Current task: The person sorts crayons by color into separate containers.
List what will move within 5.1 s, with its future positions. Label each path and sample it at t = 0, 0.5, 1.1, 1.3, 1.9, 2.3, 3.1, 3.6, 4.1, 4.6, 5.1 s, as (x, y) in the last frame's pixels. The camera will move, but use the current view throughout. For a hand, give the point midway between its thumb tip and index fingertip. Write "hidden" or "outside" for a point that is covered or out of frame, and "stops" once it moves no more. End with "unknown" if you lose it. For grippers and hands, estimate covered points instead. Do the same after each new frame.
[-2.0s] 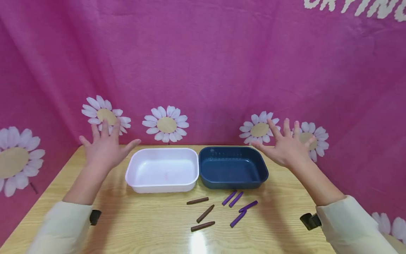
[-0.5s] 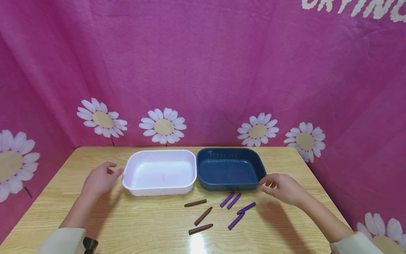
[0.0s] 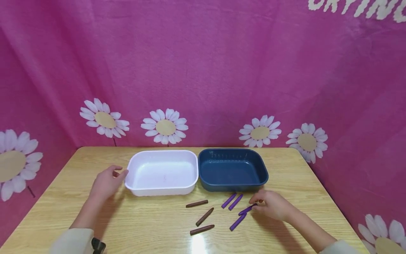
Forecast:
purple crayon: (247, 210) (248, 210) (247, 210) (246, 207) (238, 196) (228, 190) (209, 183) (194, 180) (184, 177) (176, 179) (172, 181)
right hand: (252, 202) (249, 206) (248, 206) (248, 204) (239, 195) (230, 190) (211, 182) (199, 179) (190, 176) (182, 177) (177, 179)

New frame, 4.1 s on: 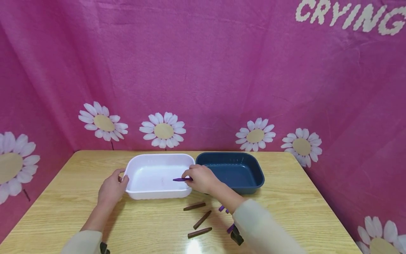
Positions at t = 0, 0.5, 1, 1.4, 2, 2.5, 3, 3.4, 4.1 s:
purple crayon: (183, 179) (174, 181) (170, 183) (171, 188) stops
right hand: (188, 178) (180, 179) (175, 181) (177, 180) (182, 175) (198, 178) (212, 191) (224, 202) (239, 216)

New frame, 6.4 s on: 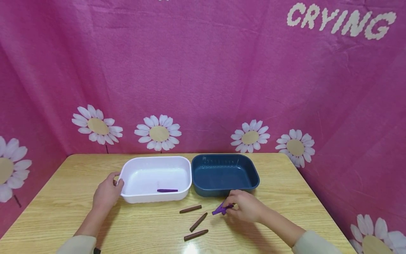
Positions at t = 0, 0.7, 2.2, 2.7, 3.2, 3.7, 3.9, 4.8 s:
purple crayon: (222, 210) (215, 200) (202, 187) (196, 184) (186, 184) (180, 183) (178, 182) (169, 183)
right hand: (226, 207) (219, 198) (207, 186) (201, 183) (192, 182) (187, 182) (185, 181) (176, 182)

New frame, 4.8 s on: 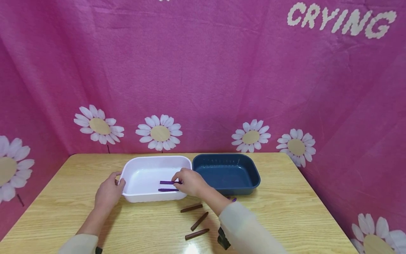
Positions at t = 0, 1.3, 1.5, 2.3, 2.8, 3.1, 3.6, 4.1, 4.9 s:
right hand: (177, 181) (176, 180) (178, 179) (201, 187) (221, 197) (230, 201) (234, 203) stops

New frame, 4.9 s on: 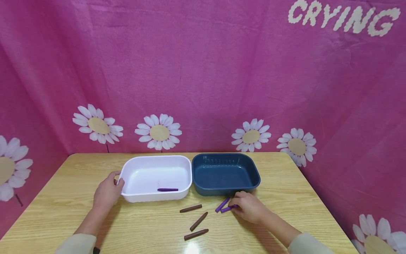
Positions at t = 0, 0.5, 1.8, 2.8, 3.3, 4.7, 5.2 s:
purple crayon: (230, 208) (231, 204) (202, 188) (177, 181) (171, 182) stops
right hand: (232, 205) (233, 202) (207, 186) (184, 180) (176, 181) stops

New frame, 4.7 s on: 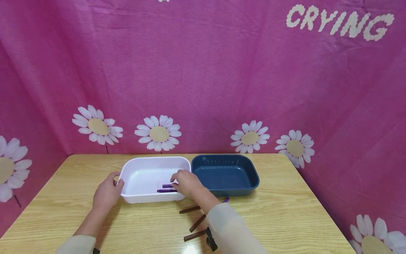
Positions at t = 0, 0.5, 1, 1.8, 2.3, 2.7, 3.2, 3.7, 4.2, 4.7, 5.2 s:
right hand: (175, 181) (176, 179) (184, 180) (208, 184) (220, 193) (227, 200) (227, 203) (225, 202) (225, 205) (225, 204) (220, 198)

